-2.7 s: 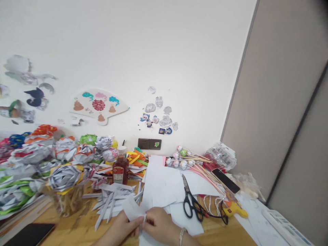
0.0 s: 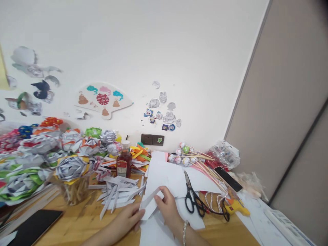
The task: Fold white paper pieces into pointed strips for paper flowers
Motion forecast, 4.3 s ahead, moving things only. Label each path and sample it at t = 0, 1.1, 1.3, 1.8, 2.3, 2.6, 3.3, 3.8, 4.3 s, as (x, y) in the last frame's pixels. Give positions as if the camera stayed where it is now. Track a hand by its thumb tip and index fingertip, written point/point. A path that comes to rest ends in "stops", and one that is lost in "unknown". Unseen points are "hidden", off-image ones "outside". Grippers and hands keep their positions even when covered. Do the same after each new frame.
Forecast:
folded white paper piece: (150, 204) (144, 195) (145, 196) (142, 196) (144, 195) (148, 195) stops
left hand: (148, 209)/(145, 220) (147, 207)/(149, 198) (146, 212)/(149, 200) (145, 209)/(148, 203) (143, 208)/(149, 197) (141, 209)/(145, 187) (143, 205)/(140, 208) (147, 212)/(143, 214) (149, 210)/(145, 219)
right hand: (156, 196)/(156, 193) (147, 212)/(144, 207) (148, 210)/(145, 205) (145, 213)/(143, 209) (147, 209)/(142, 210) (149, 204)/(146, 206) (147, 207)/(144, 210) (145, 211)/(145, 214) (145, 214)/(145, 210)

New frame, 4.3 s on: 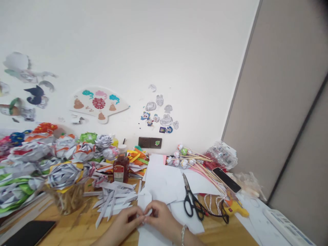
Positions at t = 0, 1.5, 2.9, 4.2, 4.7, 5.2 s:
left hand: (147, 216)/(143, 225) (145, 214)/(141, 219) (145, 214)/(142, 219) (144, 221)/(145, 213) (145, 216)/(141, 221) (144, 212)/(141, 217)
right hand: (143, 221)/(143, 216) (144, 219)/(143, 220) (144, 217)/(144, 215) (146, 212)/(146, 213) (147, 217)/(145, 218) (145, 217)/(144, 220)

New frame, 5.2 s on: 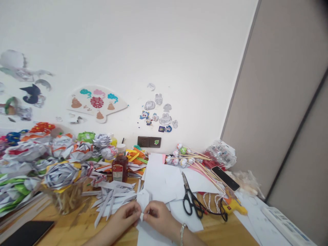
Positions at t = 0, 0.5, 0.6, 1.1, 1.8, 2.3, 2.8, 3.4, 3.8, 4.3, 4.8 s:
right hand: (145, 216)/(143, 219) (142, 219)/(143, 220) (143, 218)/(143, 220) (143, 219)/(141, 219) (143, 219)/(140, 214) (143, 224)/(140, 213) (143, 223)/(140, 213) (144, 221)/(141, 214) (144, 222)/(141, 214) (144, 225)/(141, 212) (143, 227)/(141, 212)

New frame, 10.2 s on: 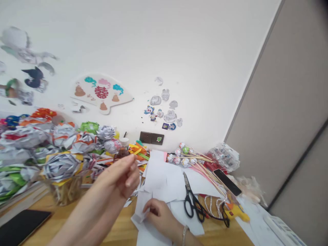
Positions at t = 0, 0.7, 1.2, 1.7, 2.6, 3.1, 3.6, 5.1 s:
folded white paper piece: (140, 208) (140, 213) (139, 213) (142, 203) (147, 191) (147, 193) (148, 197) (147, 194)
left hand: (123, 169)/(128, 170) (156, 172)/(149, 186) (140, 194)/(139, 202) (144, 196)/(137, 206) (150, 192)/(150, 194) (154, 199)/(153, 200) (154, 201)/(153, 206) (155, 201)/(153, 204)
right hand: (150, 217)/(143, 213) (150, 216)/(142, 213) (150, 221)/(141, 224) (153, 201)/(148, 205) (149, 203)/(150, 206) (153, 199)/(153, 203) (152, 200)/(152, 207) (153, 196)/(150, 197)

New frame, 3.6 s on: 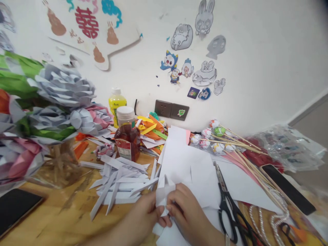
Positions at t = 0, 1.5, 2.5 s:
folded white paper piece: (164, 197) (163, 192) (165, 205)
left hand: (173, 206)/(171, 213) (175, 209)/(170, 210) (169, 196)/(160, 204)
right hand: (169, 202)/(170, 212) (172, 199)/(166, 196) (172, 201)/(167, 188)

